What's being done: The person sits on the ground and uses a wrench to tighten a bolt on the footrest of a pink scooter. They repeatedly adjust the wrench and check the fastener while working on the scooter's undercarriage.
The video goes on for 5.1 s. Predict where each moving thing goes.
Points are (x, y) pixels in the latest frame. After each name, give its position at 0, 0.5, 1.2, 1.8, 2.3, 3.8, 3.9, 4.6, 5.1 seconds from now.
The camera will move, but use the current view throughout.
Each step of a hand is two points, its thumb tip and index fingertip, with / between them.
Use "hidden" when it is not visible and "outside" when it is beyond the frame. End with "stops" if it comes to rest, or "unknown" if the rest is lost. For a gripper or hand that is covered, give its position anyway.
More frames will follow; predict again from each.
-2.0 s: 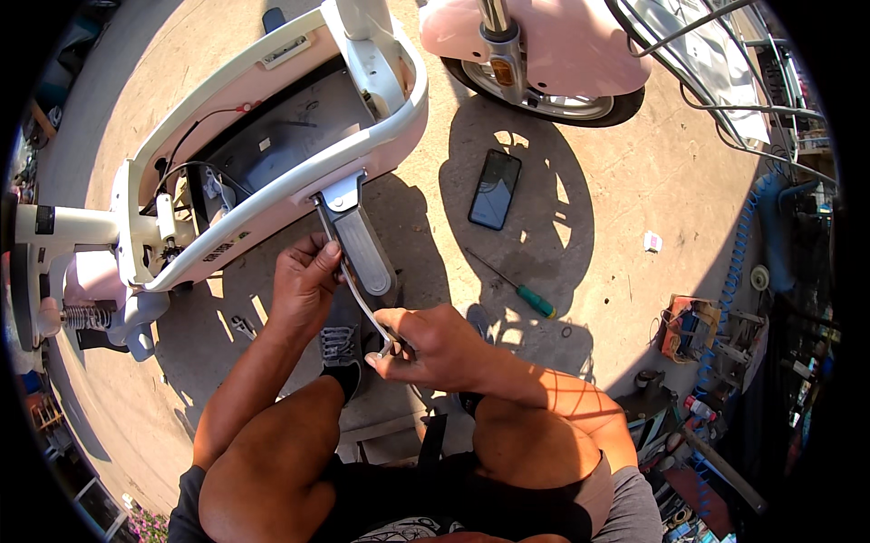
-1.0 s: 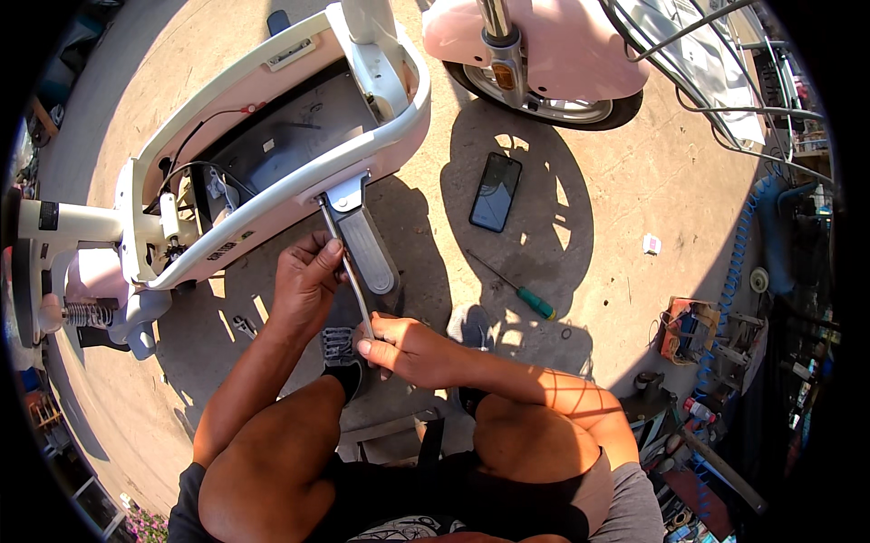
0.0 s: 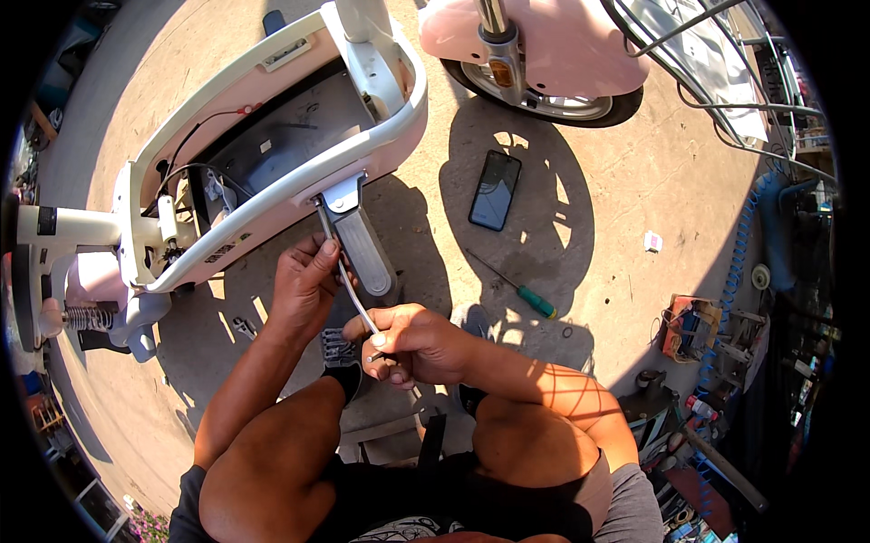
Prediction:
right hand: (375, 339)/(350, 337) (380, 354)/(375, 322) (371, 352)/(367, 346) (357, 357)/(369, 346) (358, 356)/(352, 369) (408, 298)/(401, 317) (430, 268)/(425, 287) (502, 185)/(495, 192) (499, 201)/(492, 209)

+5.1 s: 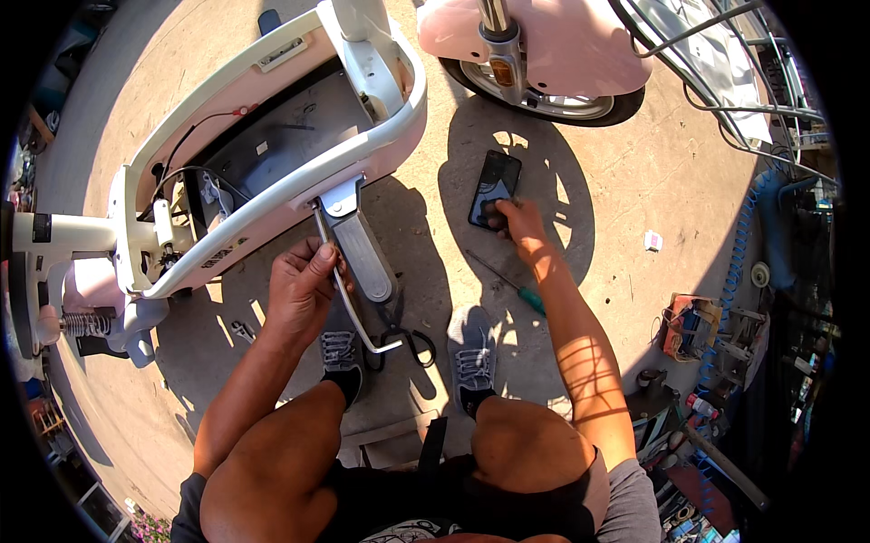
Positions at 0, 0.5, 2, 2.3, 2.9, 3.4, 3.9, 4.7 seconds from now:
right hand: (499, 202)/(492, 209) (502, 212)/(509, 199) (455, 232)/(458, 222) (415, 319)/(396, 305) (386, 340)/(374, 340) (363, 343)/(349, 345) (346, 358)/(326, 353) (354, 341)/(355, 374)

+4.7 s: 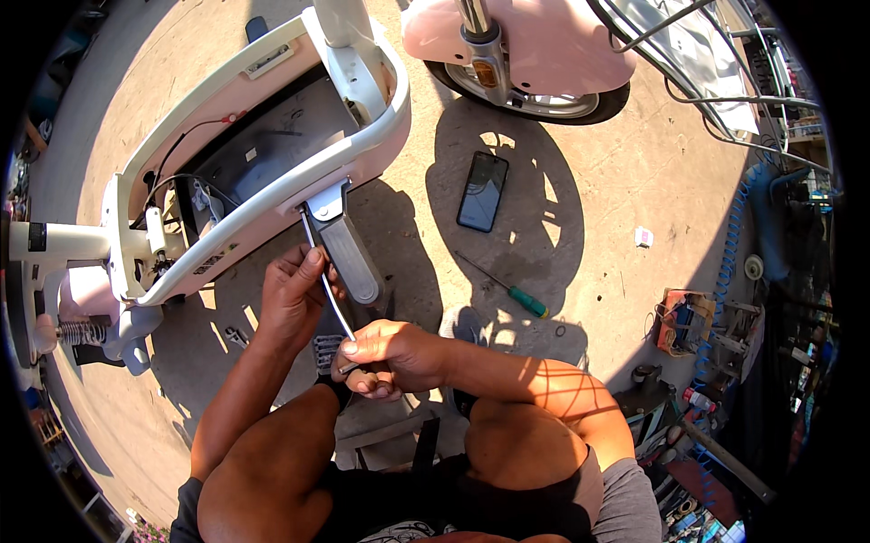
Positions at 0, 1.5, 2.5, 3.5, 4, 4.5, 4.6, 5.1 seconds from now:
right hand: (345, 343)/(347, 375) (366, 344)/(352, 360) (349, 360)/(374, 347) (359, 367)/(354, 349) (360, 356)/(341, 367) (356, 360)/(363, 347) (359, 356)/(367, 344) (353, 343)/(351, 363)

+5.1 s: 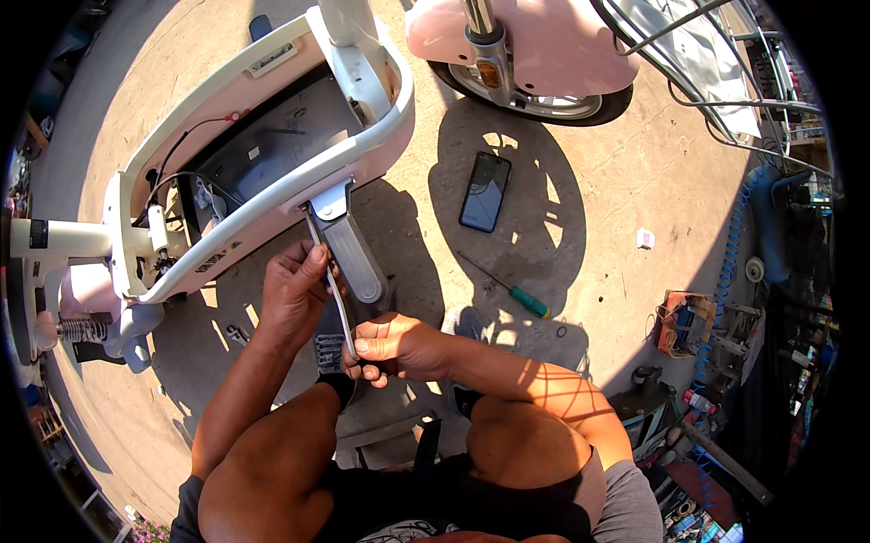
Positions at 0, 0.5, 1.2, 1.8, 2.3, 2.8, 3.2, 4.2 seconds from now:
right hand: (354, 342)/(353, 362) (349, 363)/(372, 356) (357, 367)/(383, 342) (383, 341)/(360, 350) (360, 362)/(386, 345) (350, 362)/(359, 353) (357, 355)/(392, 344) (363, 339)/(343, 348)

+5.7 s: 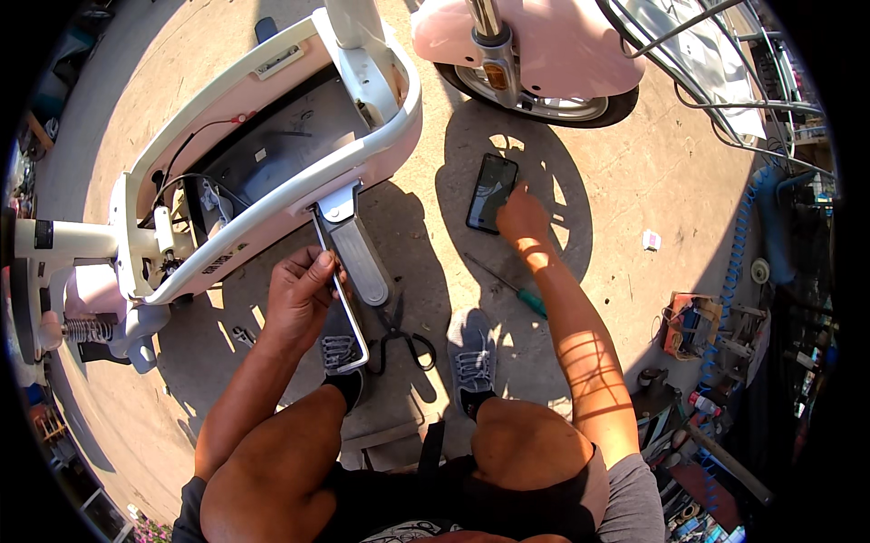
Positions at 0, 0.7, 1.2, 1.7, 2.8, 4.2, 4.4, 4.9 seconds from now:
right hand: (508, 206)/(526, 183) (408, 327)/(399, 330) (362, 345)/(373, 379) (371, 337)/(375, 372) (368, 355)/(392, 347) (381, 339)/(382, 343) (373, 342)/(393, 346) (370, 340)/(395, 341)

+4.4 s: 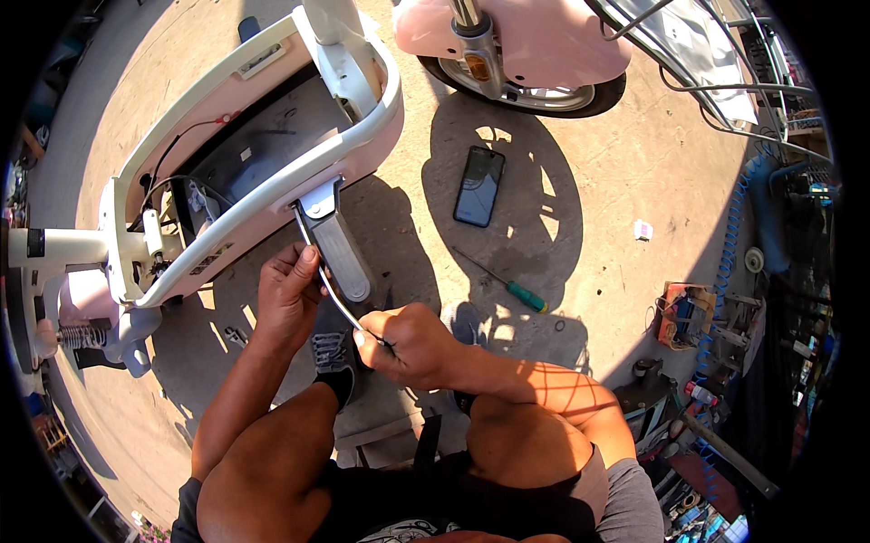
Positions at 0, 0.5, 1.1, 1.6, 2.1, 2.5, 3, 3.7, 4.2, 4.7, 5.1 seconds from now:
silver L-shaped hex wrench: (328, 285) (330, 287) (331, 290) (327, 326) (322, 291) (314, 250) (321, 242) (336, 226) stops
left hand: (309, 247)/(323, 257) (311, 247)/(325, 259) (318, 262)/(328, 271) (298, 307)/(297, 299) (314, 305)/(314, 305) (307, 264)/(312, 267) (314, 255)/(323, 255) (339, 237)/(351, 222) (334, 233)/(344, 214) (343, 239)/(352, 222) (346, 241)/(355, 219)
right hand: (360, 339)/(380, 341) (357, 337)/(382, 336) (366, 339)/(389, 341) (365, 338)/(380, 345) (324, 287)/(332, 285) (310, 250)/(305, 255) (308, 246)/(309, 245) (326, 249)/(325, 235) (333, 246)/(336, 238) (337, 240)/(343, 241) (325, 244)/(334, 240)

